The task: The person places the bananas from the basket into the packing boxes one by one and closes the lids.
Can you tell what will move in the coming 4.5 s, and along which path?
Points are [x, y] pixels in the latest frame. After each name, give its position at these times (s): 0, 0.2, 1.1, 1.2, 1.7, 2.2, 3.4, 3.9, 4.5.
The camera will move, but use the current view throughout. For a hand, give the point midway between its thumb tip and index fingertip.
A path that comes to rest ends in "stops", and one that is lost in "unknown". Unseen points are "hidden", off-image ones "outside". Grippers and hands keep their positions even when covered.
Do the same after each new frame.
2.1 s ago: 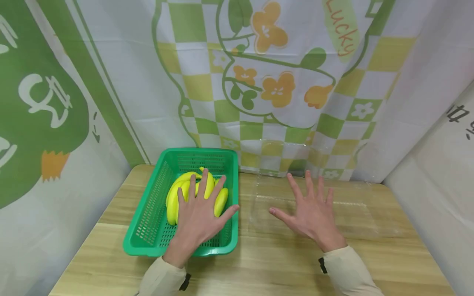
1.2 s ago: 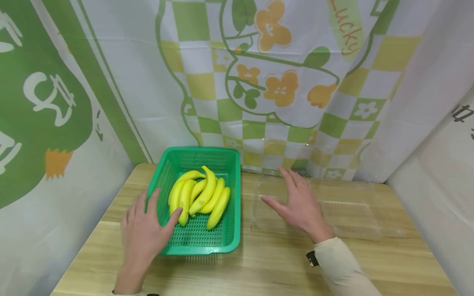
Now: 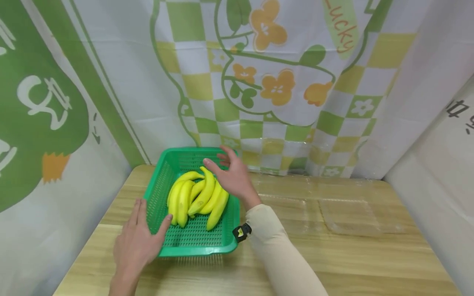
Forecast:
single yellow banana: [207, 190] [207, 190] [204, 194] [203, 194] [202, 194] [201, 192] [202, 187] [203, 184] [201, 179]
right hand: [207, 152] [201, 151] [205, 166] [205, 167] [204, 172] [205, 175] [199, 178] [198, 171] [197, 166]

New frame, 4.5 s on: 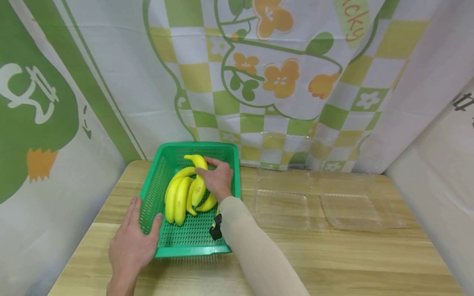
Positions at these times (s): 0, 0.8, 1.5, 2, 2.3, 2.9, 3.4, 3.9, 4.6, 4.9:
single yellow banana: [201, 177] [205, 174] [205, 173] [214, 171] [223, 168] [241, 167] [257, 170] [272, 176] [280, 186] [283, 194]
right hand: [195, 162] [195, 158] [196, 156] [202, 153] [209, 150] [225, 147] [239, 149] [254, 154] [266, 166] [269, 174]

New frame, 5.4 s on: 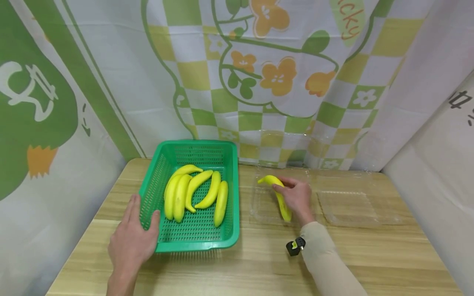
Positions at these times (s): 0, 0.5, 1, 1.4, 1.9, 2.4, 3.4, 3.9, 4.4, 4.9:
right hand: [268, 180] [267, 184] [269, 182] [268, 177] [267, 170] [262, 166] [246, 157] [238, 155] [229, 151] [220, 151]

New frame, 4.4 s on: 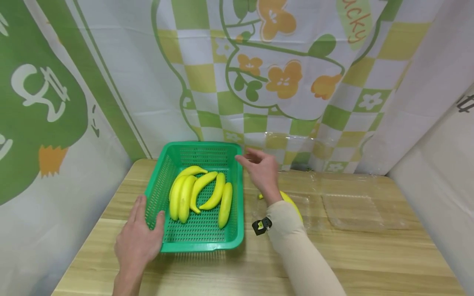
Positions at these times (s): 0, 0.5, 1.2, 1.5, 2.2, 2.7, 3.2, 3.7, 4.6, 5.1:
right hand: [234, 153] [225, 152] [216, 151] [212, 153] [198, 160] [191, 168] [190, 172] [185, 179] [177, 181] [176, 180]

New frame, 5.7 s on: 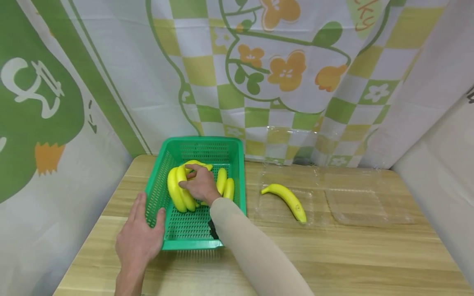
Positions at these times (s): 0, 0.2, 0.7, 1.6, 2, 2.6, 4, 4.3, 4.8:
pair of yellow bananas: [179, 190] [180, 189] [185, 186] [189, 180] [193, 175] [200, 167] [233, 171] [240, 174] [252, 179]
right hand: [177, 174] [177, 174] [181, 169] [183, 163] [187, 159] [194, 150] [225, 155] [231, 158] [243, 163]

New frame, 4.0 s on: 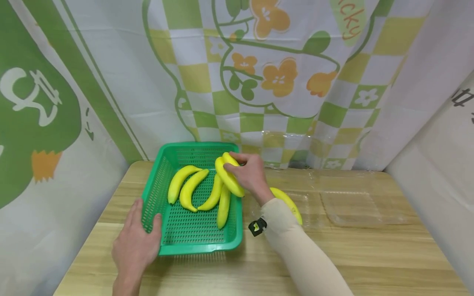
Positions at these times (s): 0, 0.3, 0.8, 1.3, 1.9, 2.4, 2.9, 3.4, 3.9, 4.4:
pair of yellow bananas: [229, 174] [235, 178] [248, 182] [260, 186] [271, 190] [273, 196] [270, 202] [269, 201] [275, 203] [275, 203]
right hand: [221, 159] [227, 162] [239, 166] [250, 171] [262, 175] [262, 182] [261, 192] [261, 191] [261, 181] [251, 170]

